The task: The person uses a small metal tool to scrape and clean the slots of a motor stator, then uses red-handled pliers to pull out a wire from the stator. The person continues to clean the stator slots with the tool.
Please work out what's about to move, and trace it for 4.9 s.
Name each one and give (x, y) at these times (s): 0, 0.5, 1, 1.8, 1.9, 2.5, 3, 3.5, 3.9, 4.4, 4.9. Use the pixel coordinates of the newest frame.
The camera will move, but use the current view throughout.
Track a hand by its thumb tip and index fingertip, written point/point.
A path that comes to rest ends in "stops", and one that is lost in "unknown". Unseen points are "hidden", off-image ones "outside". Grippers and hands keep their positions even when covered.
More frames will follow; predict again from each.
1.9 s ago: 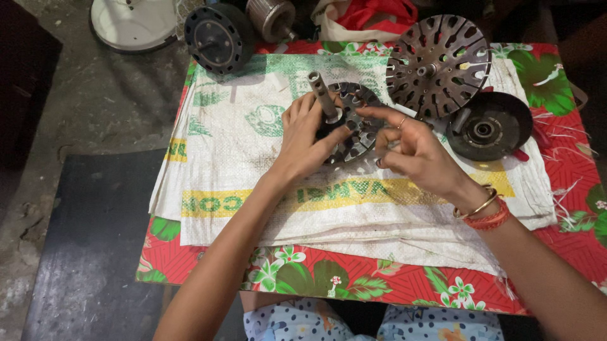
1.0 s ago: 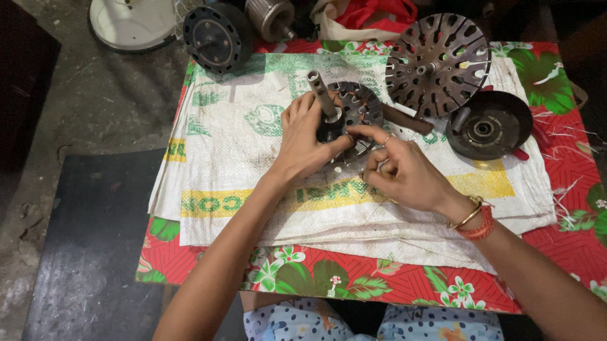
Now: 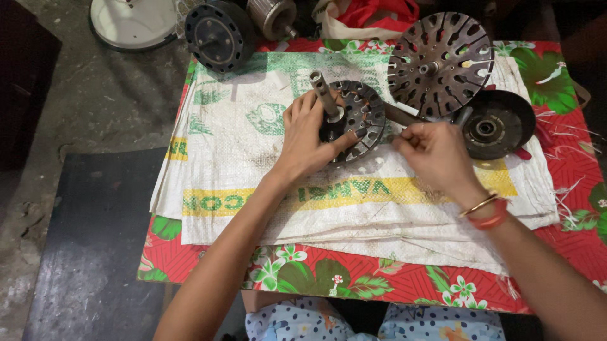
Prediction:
thin copper wire: (393, 140) hidden hidden hidden hidden (366, 178) (377, 155) (382, 145) hidden hidden hidden
left hand: (356, 141)/(340, 105) (355, 141)/(340, 105) (356, 140)/(340, 105) (361, 145)/(339, 107) (358, 142)/(340, 103) (353, 146)/(339, 103) (352, 141)/(340, 105) (346, 131)/(340, 105) (348, 133)/(339, 108) (356, 141)/(338, 105) (356, 140)/(338, 101)
right hand: (397, 142)/(396, 142) (415, 127)/(398, 129) (406, 137)/(388, 128) (392, 149)/(370, 122) (384, 158)/(365, 120) (373, 178)/(353, 132) (382, 159)/(377, 148) (391, 153)/(390, 146) (416, 134)/(410, 146) (419, 122)/(421, 138) (439, 114)/(403, 121)

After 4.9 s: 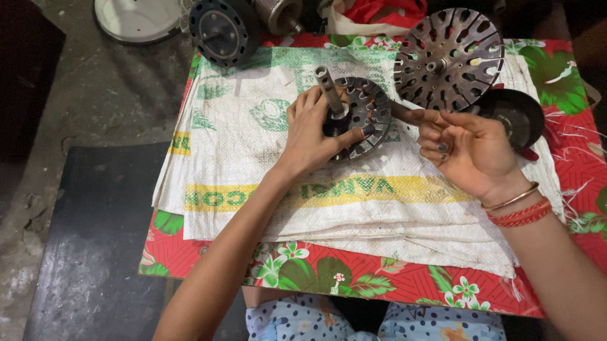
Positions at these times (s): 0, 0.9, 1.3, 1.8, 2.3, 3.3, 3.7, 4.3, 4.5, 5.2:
thin copper wire: hidden hidden hidden hidden (377, 156) (375, 156) (385, 145) hidden hidden hidden
left hand: (362, 137)/(344, 97) (362, 138)/(341, 103) (357, 139)/(344, 98) (354, 144)/(343, 98) (350, 141)/(343, 101) (350, 144)/(344, 101) (358, 134)/(344, 100) stops
right hand: (448, 111)/(411, 118) (400, 148)/(373, 117) (384, 172)/(361, 122) (380, 177)/(359, 129) (386, 163)/(378, 150) (384, 160)/(380, 152) (394, 152)/(393, 142) (413, 128)/(398, 127) (417, 127)/(394, 122) (401, 143)/(381, 127)

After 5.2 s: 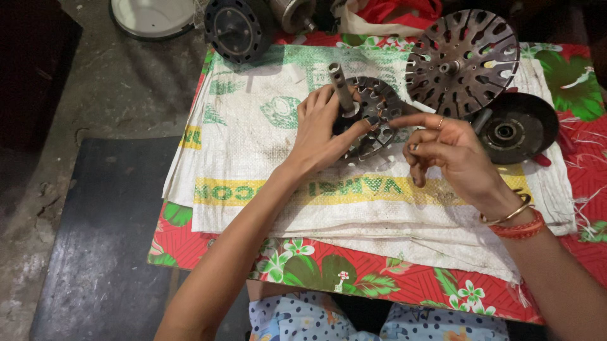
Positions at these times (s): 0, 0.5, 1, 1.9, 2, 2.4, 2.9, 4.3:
left hand: (367, 130)/(355, 99) (366, 129)/(355, 98) (364, 125)/(354, 98) (357, 118)/(355, 98) (356, 118)/(356, 99) (356, 115)/(355, 96) (361, 121)/(356, 99) (352, 116)/(356, 98)
right hand: (413, 145)/(393, 128) (424, 135)/(401, 122) (426, 135)/(400, 122) (429, 138)/(405, 119) (429, 137)/(406, 118) (417, 144)/(396, 123) (416, 146)/(398, 120) (403, 154)/(384, 117)

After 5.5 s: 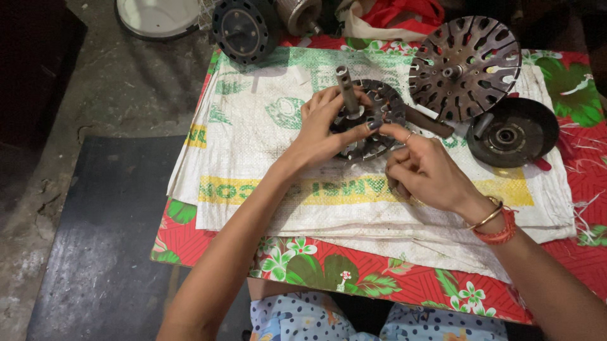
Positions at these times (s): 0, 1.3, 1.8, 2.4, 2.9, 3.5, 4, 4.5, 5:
red-handled pliers: (543, 164) (543, 164) (543, 164) (543, 164) (543, 164) (536, 114) (501, 143) (459, 148) (461, 151)
black round motor cover: (512, 133) (512, 133) (512, 133) (512, 133) (512, 133) (484, 153) (500, 153) stops
thin copper wire: hidden (387, 157) (399, 154) hidden hidden hidden hidden (354, 144) (355, 144)
left hand: (370, 134)/(366, 106) (351, 116)/(321, 68) (377, 161)/(395, 143) (369, 167)/(380, 149) (374, 182)/(377, 170) (376, 176)/(382, 165) (377, 179)/(381, 168) (380, 177)/(390, 168) (381, 178)/(393, 166)
right hand: (394, 169)/(378, 131) (395, 161)/(395, 154) (407, 160)/(401, 160) (562, 98)/(562, 82) (539, 146)/(527, 108) (530, 136)/(544, 112) (499, 138)/(499, 119) (464, 156)/(466, 116) (474, 142)/(453, 112)

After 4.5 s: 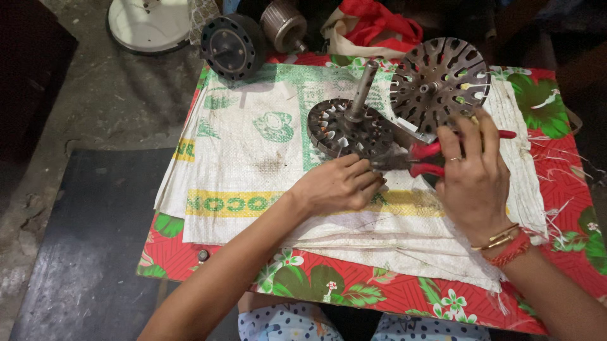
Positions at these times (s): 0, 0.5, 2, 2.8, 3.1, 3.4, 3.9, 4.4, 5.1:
red-handled pliers: (432, 158) (433, 161) (437, 161) (434, 166) (434, 167) (436, 165) (478, 142) (499, 141) (507, 145)
left hand: (365, 186)/(374, 178) (366, 187)/(377, 176) (371, 191)/(379, 181) (369, 196)/(385, 181) (372, 188)/(383, 175) (358, 154)/(365, 147) (296, 100)/(295, 100) (320, 110)/(323, 113) (320, 116)/(324, 124)
right hand: (444, 167)/(443, 128) (451, 153)/(431, 125) (461, 165)/(444, 119) (430, 163)/(452, 152) (426, 171)/(449, 158) (435, 151)/(453, 147) (480, 147)/(495, 129) (500, 142)/(521, 104) (383, 128)/(395, 94)

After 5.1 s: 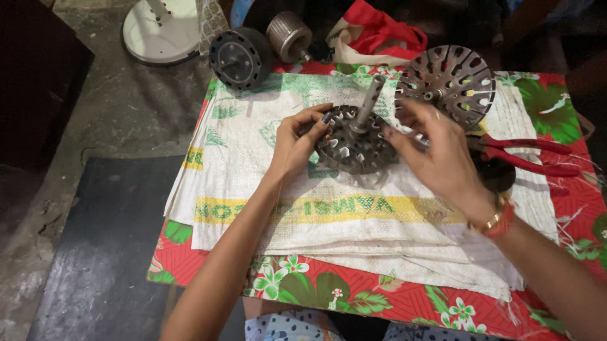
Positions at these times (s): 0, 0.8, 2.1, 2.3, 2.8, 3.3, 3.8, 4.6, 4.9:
left hand: (324, 122)/(328, 130) (350, 138)/(353, 128) (322, 128)/(330, 102) (312, 112)/(320, 100) (239, 82)/(246, 87) (255, 132)/(266, 104) (305, 143)/(340, 119) (370, 161)/(385, 145) (387, 189)/(392, 127)
right hand: (387, 134)/(399, 100) (351, 105)/(347, 92) (443, 71)/(430, 74) (536, 16)/(522, 22) unknown

